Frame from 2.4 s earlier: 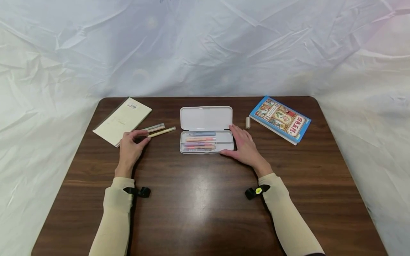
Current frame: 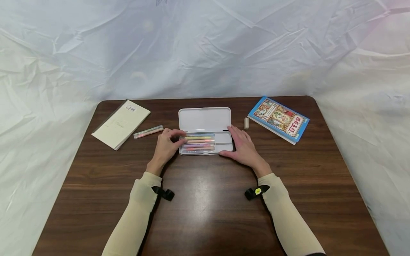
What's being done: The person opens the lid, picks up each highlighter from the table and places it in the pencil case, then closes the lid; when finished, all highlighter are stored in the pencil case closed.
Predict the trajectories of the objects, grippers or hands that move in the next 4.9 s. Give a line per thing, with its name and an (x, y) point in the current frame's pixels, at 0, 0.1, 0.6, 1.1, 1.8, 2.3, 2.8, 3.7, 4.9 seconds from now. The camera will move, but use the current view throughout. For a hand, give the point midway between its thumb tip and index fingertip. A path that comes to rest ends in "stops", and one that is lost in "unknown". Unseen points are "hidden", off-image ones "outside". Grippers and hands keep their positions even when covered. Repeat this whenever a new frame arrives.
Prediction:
pale peach highlighter: (149, 133) (149, 133) (149, 133) (149, 133) (149, 134) (149, 133) (149, 134) (170, 134) (192, 140)
left hand: (186, 138) (186, 138) (176, 134) (141, 133) (141, 136) (142, 135) (141, 136) (164, 134) (187, 140)

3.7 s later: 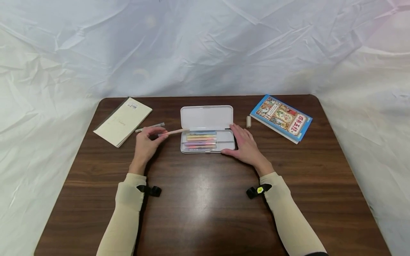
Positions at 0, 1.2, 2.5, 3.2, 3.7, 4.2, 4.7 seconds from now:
pale peach highlighter: (172, 132) (194, 138) stops
left hand: (166, 132) (189, 138) (146, 127) (142, 129) (142, 130) (142, 129) (149, 127)

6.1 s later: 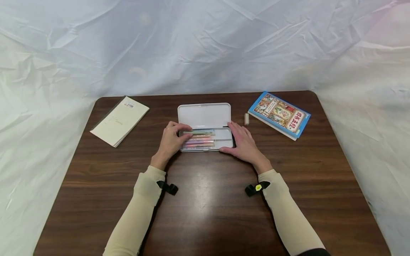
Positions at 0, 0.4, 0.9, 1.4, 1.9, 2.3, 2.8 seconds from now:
white hinged pencil case: (205, 128) (205, 128) (205, 128) (205, 128) (205, 128) (206, 134) (205, 137)
left hand: (192, 133) (192, 133) (183, 118) (182, 103) (180, 105) (177, 117) (181, 131)

